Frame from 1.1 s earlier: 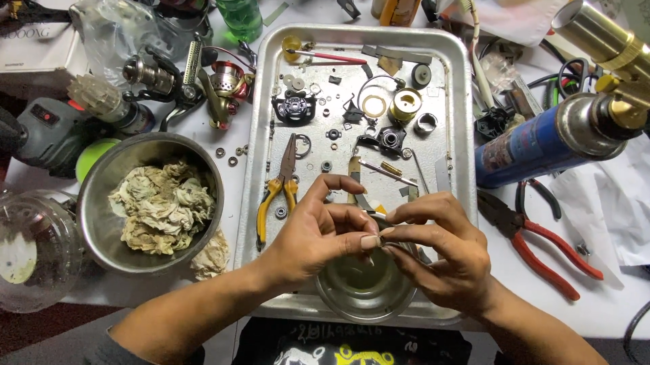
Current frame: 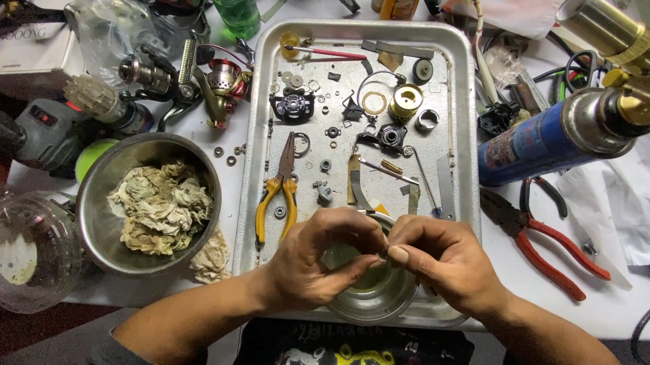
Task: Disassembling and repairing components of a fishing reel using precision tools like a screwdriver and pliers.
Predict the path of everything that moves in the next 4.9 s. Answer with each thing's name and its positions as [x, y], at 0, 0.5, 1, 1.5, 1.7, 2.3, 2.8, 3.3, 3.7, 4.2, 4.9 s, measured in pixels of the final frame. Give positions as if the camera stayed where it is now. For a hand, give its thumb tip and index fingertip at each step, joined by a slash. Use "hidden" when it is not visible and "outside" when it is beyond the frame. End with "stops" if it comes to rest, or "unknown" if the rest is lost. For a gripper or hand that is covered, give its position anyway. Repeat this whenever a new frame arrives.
small metal bearing: [385, 254] [385, 256] [386, 256] [388, 261] [389, 260] [377, 244] [370, 225] [365, 222] [365, 221] [364, 214] [371, 241]
small black-handled pliers: [536, 186] [536, 186] [536, 186] [536, 186] [536, 186] [536, 186] [536, 186] [544, 193] [564, 187] [599, 248] [411, 242]
left hand: [379, 265]/[369, 226] [377, 267]/[366, 213] [377, 268]/[366, 214] [379, 273]/[366, 217] [378, 272]/[368, 218] [372, 254]/[364, 207] [362, 230]/[354, 198] [360, 223]/[368, 198] [358, 224]/[368, 199] [354, 219]/[362, 214] [362, 250]/[369, 229]
right hand: [392, 250]/[397, 263] [395, 254]/[395, 263] [396, 253]/[394, 263] [399, 250]/[393, 265] [400, 254]/[391, 262] [408, 251]/[410, 231] [528, 203]/[558, 195] [523, 205]/[552, 186] [549, 198]/[578, 204] [566, 248]/[599, 250] [417, 253]/[422, 242]

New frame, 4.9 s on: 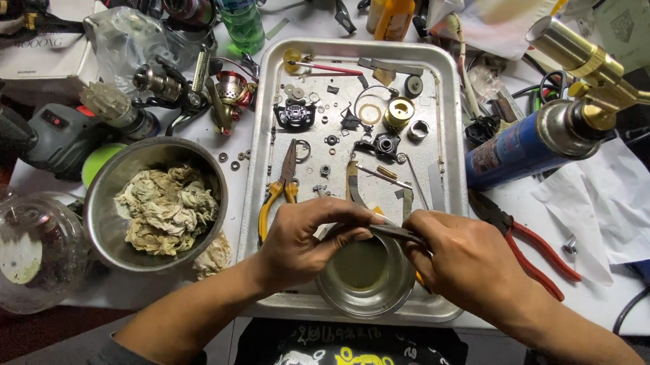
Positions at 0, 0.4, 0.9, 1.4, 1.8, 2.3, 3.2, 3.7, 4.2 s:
small metal bearing: [372, 229] [371, 234] [371, 236] [372, 240] [369, 234] [366, 221] [363, 225] [364, 223] [359, 213]
small black-handled pliers: [406, 236] [400, 235] [402, 240] [396, 243] [392, 238] [391, 223] [388, 229] [388, 228] [383, 219]
left hand: [364, 238]/[370, 219] [366, 245]/[370, 227] [357, 249]/[372, 234] [372, 251]/[365, 253] [362, 247]/[362, 245] [363, 228]/[353, 229] [358, 238]/[356, 234] [356, 237]/[354, 235] [357, 213]/[350, 216]
right hand: [412, 248]/[417, 237] [402, 255]/[406, 231] [411, 232]/[412, 219] [399, 248]/[406, 238] [395, 238]/[407, 239] [395, 211]/[408, 219] [388, 243]/[401, 231] [390, 244]/[399, 229] [375, 203]/[408, 222]

